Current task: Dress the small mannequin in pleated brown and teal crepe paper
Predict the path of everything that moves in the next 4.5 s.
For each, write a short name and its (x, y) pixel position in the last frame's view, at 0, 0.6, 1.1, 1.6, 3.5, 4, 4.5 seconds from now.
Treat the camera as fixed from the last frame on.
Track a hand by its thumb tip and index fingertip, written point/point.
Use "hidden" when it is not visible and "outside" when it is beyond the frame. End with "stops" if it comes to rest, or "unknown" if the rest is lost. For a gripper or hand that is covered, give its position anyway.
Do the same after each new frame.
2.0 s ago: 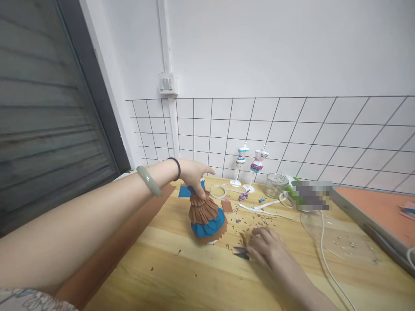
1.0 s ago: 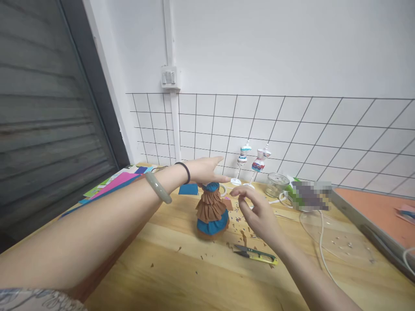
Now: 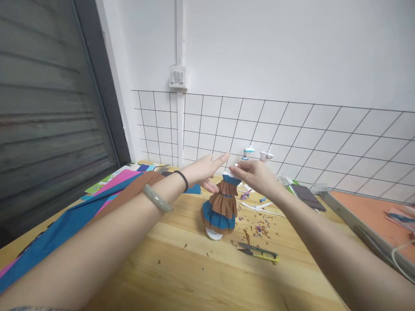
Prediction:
small mannequin in brown and teal paper dress: (222, 204) (227, 189) (225, 205) hidden (226, 223) (224, 220) (216, 213)
left hand: (231, 152)/(219, 160) (203, 195)/(200, 199) (221, 241)/(223, 224) unknown
right hand: (230, 167)/(239, 179) (248, 149)/(255, 161) unknown

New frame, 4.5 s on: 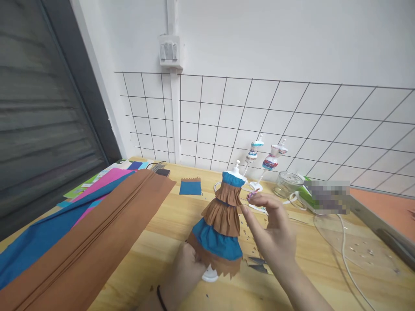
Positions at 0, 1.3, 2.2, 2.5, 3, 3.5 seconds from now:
small mannequin in brown and teal paper dress: (222, 222) (225, 221) (214, 213) (223, 220) (236, 231) (236, 232)
right hand: (248, 208)/(255, 204) (240, 212)/(240, 212) (242, 206)/(238, 206) (259, 194)/(256, 190) (257, 201)/(252, 182) (253, 199)/(252, 185)

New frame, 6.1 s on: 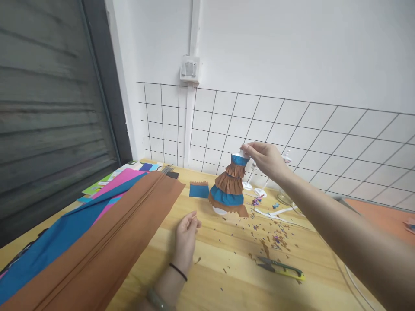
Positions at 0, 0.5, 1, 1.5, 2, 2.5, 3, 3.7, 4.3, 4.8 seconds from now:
small mannequin in brown and teal paper dress: (230, 186) (222, 178) (216, 182) (210, 194) (227, 166) (219, 180) stops
left hand: (200, 215)/(197, 213) (179, 208)/(191, 225) (198, 212)/(196, 214) (199, 214)/(192, 202) (194, 218)/(189, 213) (191, 210)/(194, 215) (186, 209)/(196, 218) (188, 210)/(194, 216) (181, 208)/(185, 211) (176, 207)/(179, 210)
right hand: (242, 145)/(242, 155) (230, 144)/(231, 151) (229, 144)/(228, 151) (220, 152)/(221, 161) (238, 134)/(237, 140) (226, 147)/(227, 153) (224, 151)/(225, 155) (242, 198)/(243, 193) (208, 271)/(203, 271) (228, 223)/(229, 218)

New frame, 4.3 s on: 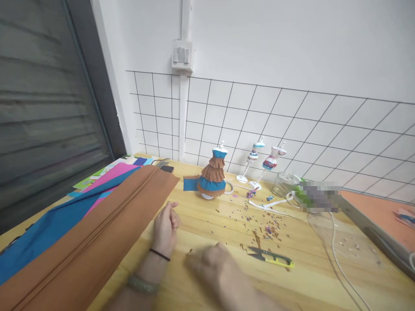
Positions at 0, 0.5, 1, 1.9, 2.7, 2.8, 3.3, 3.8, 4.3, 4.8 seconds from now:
yellow-handled thread snips: (271, 257) (271, 257) (271, 257) (271, 257) (247, 265) (248, 269) (226, 239) (214, 236) (229, 216) (228, 215)
small brown crepe paper scrap: hidden hidden hidden (214, 238) (195, 227) (195, 227) (191, 225) stops
left hand: (173, 201)/(177, 204) (167, 200)/(170, 203) (155, 197)/(159, 199) (222, 247)/(221, 241) (196, 228)/(201, 220) (198, 228)/(201, 220) (197, 222)/(200, 224) (197, 222)/(200, 223) stops
right hand: (198, 261)/(193, 262) (222, 215)/(222, 210) (158, 285)/(162, 288) (226, 239)/(220, 240) (257, 256)/(250, 255) (250, 261)/(247, 253) (234, 244)/(229, 249) (216, 237)/(218, 243) (226, 221)/(229, 227) (227, 220)/(229, 225)

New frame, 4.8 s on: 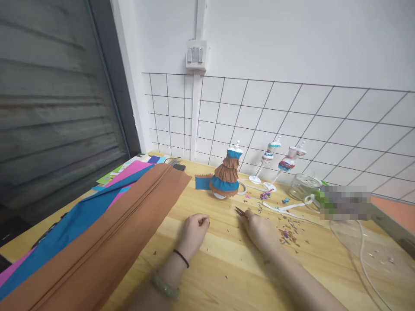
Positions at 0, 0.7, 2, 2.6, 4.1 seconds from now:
yellow-handled thread snips: (242, 214) (264, 227) (279, 235) (281, 235) (283, 235)
small brown crepe paper scrap: (204, 221) (203, 219) (235, 232) (239, 243) (239, 243)
left hand: (209, 219)/(211, 219) (209, 217)/(208, 212) (234, 231)/(232, 225) (216, 189)/(216, 190) (218, 198)/(222, 195)
right hand: (241, 219)/(243, 225) (269, 233)/(269, 242) (283, 240)/(283, 237) (282, 240)/(282, 238) (285, 235)/(287, 226)

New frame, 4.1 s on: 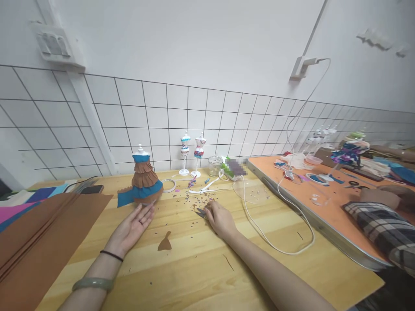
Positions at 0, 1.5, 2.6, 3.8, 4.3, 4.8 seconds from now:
yellow-handled thread snips: (204, 213) (204, 215) (204, 215) (202, 217) (209, 220) (209, 220)
small brown crepe paper scrap: (165, 243) (165, 243) (165, 243) (164, 232) (179, 247) (184, 243)
left hand: (143, 209)/(144, 206) (152, 167)/(131, 151) unknown
right hand: (205, 212)/(206, 204) (207, 211)/(205, 213) (208, 215)/(209, 215) (205, 217)/(206, 215) (191, 254)/(178, 247) (189, 242)/(186, 250)

